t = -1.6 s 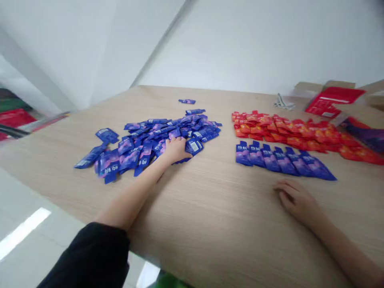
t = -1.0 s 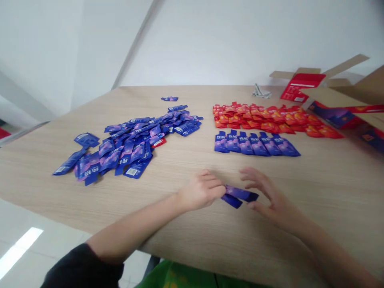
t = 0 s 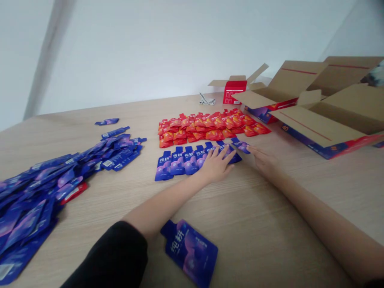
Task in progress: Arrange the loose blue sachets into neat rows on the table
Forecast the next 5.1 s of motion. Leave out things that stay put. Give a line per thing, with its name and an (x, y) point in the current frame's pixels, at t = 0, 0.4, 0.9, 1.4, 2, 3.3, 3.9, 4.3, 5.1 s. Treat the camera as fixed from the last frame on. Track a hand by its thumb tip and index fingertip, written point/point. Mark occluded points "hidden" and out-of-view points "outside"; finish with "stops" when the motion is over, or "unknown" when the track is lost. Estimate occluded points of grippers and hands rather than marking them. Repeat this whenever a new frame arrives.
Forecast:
blue sachet: (192, 252) (192, 252) (198, 251) (212, 233) (272, 165) (253, 150) stops
red sachet: (74, 193) (74, 193) (74, 193) (74, 193) (74, 193) (74, 193) (74, 193) (74, 193) (83, 189)
left hand: (233, 167)/(234, 153) (235, 168)/(234, 156) (177, 266)/(187, 227) (187, 228)/(193, 227) (245, 162)/(251, 158) (130, 161)/(122, 150) (79, 183)/(80, 177) (57, 177)/(64, 173) (61, 179)/(69, 175)
right hand: (256, 156)/(244, 149) (247, 162)/(238, 154) (249, 164)/(241, 155) (230, 252)/(217, 221) (287, 169)/(278, 162) unknown

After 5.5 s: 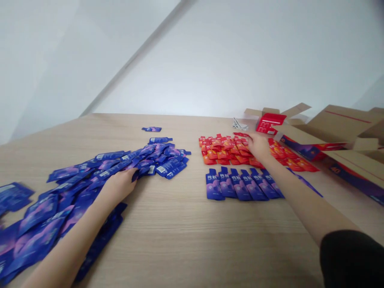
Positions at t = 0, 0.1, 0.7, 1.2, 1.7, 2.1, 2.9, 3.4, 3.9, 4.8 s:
blue sachet: hidden hidden (154, 185) (233, 286) (237, 276) outside (342, 182) (323, 183) (322, 183) (337, 187)
blue sachet: hidden hidden (149, 177) outside outside outside (261, 276) (260, 278) (261, 280) (283, 233)
left hand: (136, 176)/(137, 170) (134, 178)/(136, 169) (155, 172)/(157, 168) outside outside/(221, 276) outside/(238, 279) (236, 279)/(254, 259) (228, 275)/(253, 257) (233, 275)/(253, 257) (278, 257)/(281, 223)
right hand: (249, 139)/(245, 135) (247, 145)/(240, 140) (251, 167)/(240, 168) outside/(237, 281) outside/(218, 271) outside/(285, 284) (351, 192)/(335, 179) (333, 194)/(319, 187) (342, 199)/(324, 185) (345, 203)/(329, 188)

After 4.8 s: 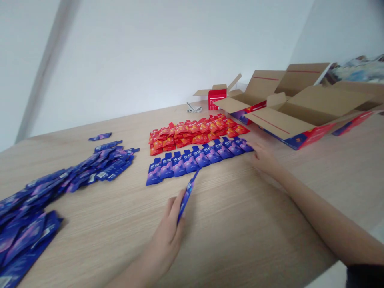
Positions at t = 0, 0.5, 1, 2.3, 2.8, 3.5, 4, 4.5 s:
blue sachet: (187, 196) (257, 178) (260, 162) (253, 144) (253, 144) (253, 144) (253, 144) hidden
blue sachet: hidden hidden hidden hidden (102, 177) (143, 173) (241, 173) (277, 143)
left hand: (181, 216)/(186, 190) (258, 184)/(252, 175) (252, 150)/(259, 160) (242, 154)/(244, 147) (114, 175)/(108, 170) (138, 172)/(137, 184) (244, 172)/(249, 177) (257, 151)/(259, 141)
right hand: (251, 155)/(244, 147) (254, 175)/(246, 172) (278, 170)/(266, 162) (267, 150)/(261, 145) unknown

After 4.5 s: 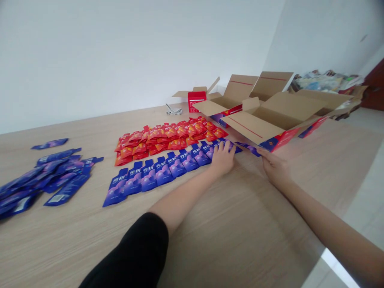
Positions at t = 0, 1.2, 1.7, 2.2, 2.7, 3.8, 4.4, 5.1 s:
blue sachet: (251, 149) (238, 146) (238, 148) (238, 148) (238, 148) (238, 148) hidden hidden
blue sachet: (68, 189) (68, 189) (63, 191) (44, 193) (171, 202) (104, 196) (95, 203) (93, 202)
blue sachet: hidden hidden hidden hidden hidden (59, 177) (59, 177) (81, 171)
left hand: (234, 157)/(235, 147) (234, 160)/(234, 149) (86, 179)/(72, 180) (66, 190)/(42, 210) (169, 199)/(168, 206) (75, 211)/(88, 217) (72, 218)/(84, 204) (31, 223)/(36, 231)
right hand: (262, 157)/(255, 151) (254, 151)/(249, 149) unknown

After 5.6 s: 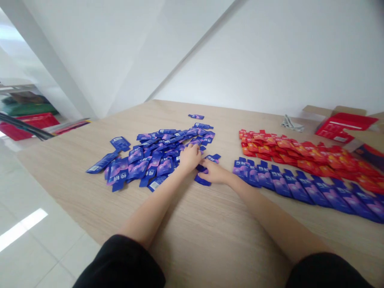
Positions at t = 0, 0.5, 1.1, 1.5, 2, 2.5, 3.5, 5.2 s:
blue sachet: (204, 178) (214, 203) (260, 228) (287, 219) (254, 172) (247, 171) (253, 174) hidden
blue sachet: (211, 162) (223, 189) (247, 247) (247, 247) (247, 247) (247, 247) (263, 224) (244, 170)
left hand: (199, 151)/(201, 151) (205, 173)/(203, 177) (253, 212)/(257, 205) (272, 213)/(272, 219) (241, 176)/(245, 171) (240, 178)/(244, 175) (239, 173)/(243, 171) unknown
right hand: (200, 174)/(193, 164) (207, 217)/(208, 197) (274, 242)/(260, 231) (309, 234)/(297, 216) (288, 180)/(274, 169) (256, 182)/(248, 174) (291, 240)/(273, 227) (284, 208)/(278, 205)

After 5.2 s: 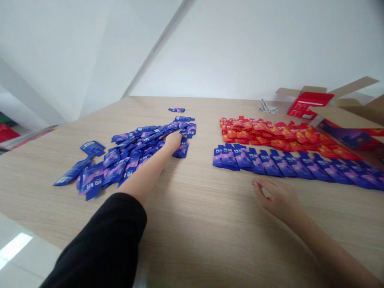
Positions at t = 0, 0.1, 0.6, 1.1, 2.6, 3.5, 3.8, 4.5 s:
blue sachet: hidden (182, 136) (249, 193) (264, 185) (260, 161) hidden hidden hidden
blue sachet: (181, 150) (181, 150) (181, 150) (181, 150) (183, 150) (299, 166) (297, 159) (277, 161)
right hand: (256, 186)/(252, 185) (257, 190)/(252, 189) (254, 188)/(243, 189) (276, 207)/(272, 183) (274, 177)/(267, 173) (314, 181)/(308, 164) (309, 165)/(294, 154) (275, 168)/(271, 163)

